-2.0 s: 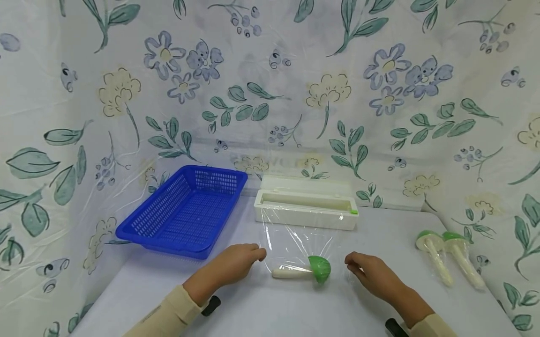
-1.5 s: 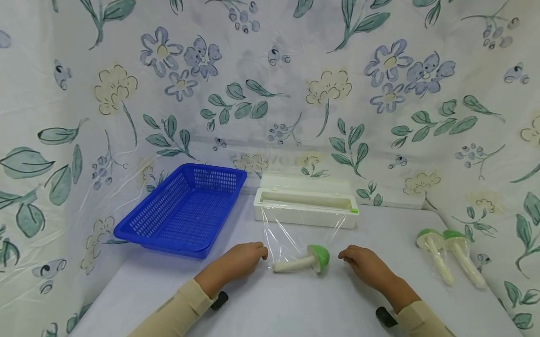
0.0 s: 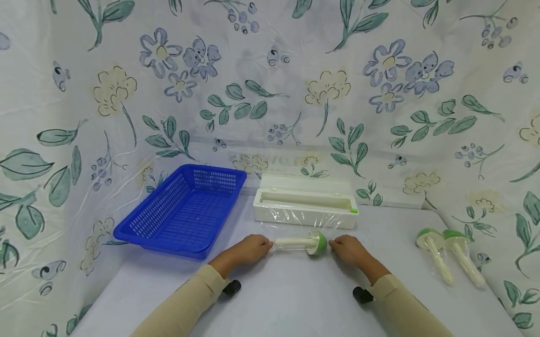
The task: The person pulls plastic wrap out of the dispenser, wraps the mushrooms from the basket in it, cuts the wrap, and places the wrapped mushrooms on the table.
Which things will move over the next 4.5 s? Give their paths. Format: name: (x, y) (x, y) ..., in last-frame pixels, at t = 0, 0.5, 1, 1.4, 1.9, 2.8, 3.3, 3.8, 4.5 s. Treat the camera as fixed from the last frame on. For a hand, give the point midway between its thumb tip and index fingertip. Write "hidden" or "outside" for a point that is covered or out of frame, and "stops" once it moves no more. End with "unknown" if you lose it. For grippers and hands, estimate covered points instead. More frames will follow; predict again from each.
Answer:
green-capped toy mushroom: (303, 244) (303, 240) (302, 230) (302, 227) (305, 229) (314, 226) stops
clear plastic wrap sheet: (303, 232) (303, 229) (301, 223) (303, 222) (309, 225) (311, 216) stops
left hand: (256, 247) (255, 239) (258, 234) (257, 230) (256, 224) (331, 207) (340, 207) (335, 208) (331, 207)
right hand: (317, 244) (313, 239) (306, 231) (305, 227) (310, 225) (334, 206) stops

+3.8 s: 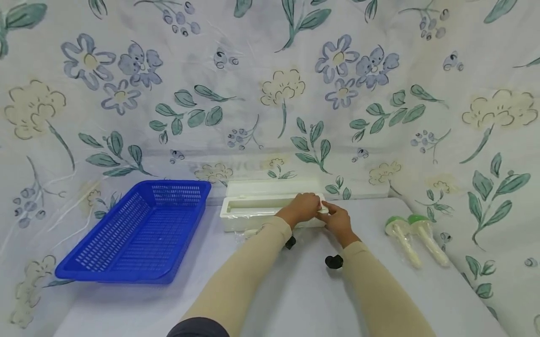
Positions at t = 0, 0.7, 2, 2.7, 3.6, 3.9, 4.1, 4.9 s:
green-capped toy mushroom: (260, 234) (260, 234) (260, 234) (260, 234) (260, 234) (260, 256) (261, 257) (263, 252)
clear plastic wrap sheet: (251, 229) (251, 229) (251, 229) (251, 229) (255, 249) (250, 258) stops
left hand: (305, 208) (301, 207) (234, 210) (215, 210) (232, 228) (241, 246) (243, 245) (251, 240)
right hand: (304, 207) (305, 206) (304, 207) (304, 207) (283, 225) (274, 237) (273, 238) (267, 256)

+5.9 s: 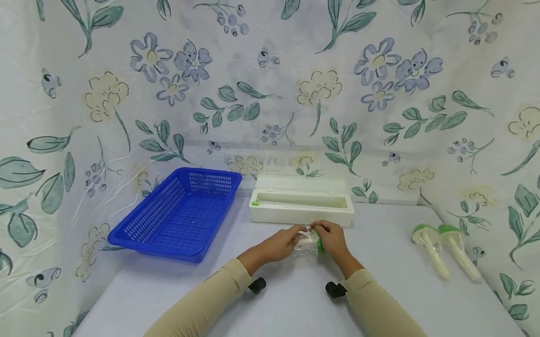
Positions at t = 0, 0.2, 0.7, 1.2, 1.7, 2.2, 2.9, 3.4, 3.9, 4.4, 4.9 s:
green-capped toy mushroom: (307, 242) (308, 245) (313, 244) (313, 240) (309, 245) (309, 245) (313, 232) (310, 218) (318, 214) (337, 221) (377, 227)
clear plastic wrap sheet: (305, 242) (308, 246) (313, 244) (313, 241) (309, 245) (309, 246) (313, 232) (310, 218) (318, 214) (337, 221) (377, 227)
left hand: (290, 235) (294, 237) (293, 240) (291, 242) (287, 242) (287, 255) (281, 240) (290, 237) (286, 249) (259, 249) (242, 253)
right hand: (299, 225) (300, 227) (305, 226) (302, 223) (301, 226) (303, 226) (316, 217) (288, 231) (297, 229) (325, 235) (364, 239)

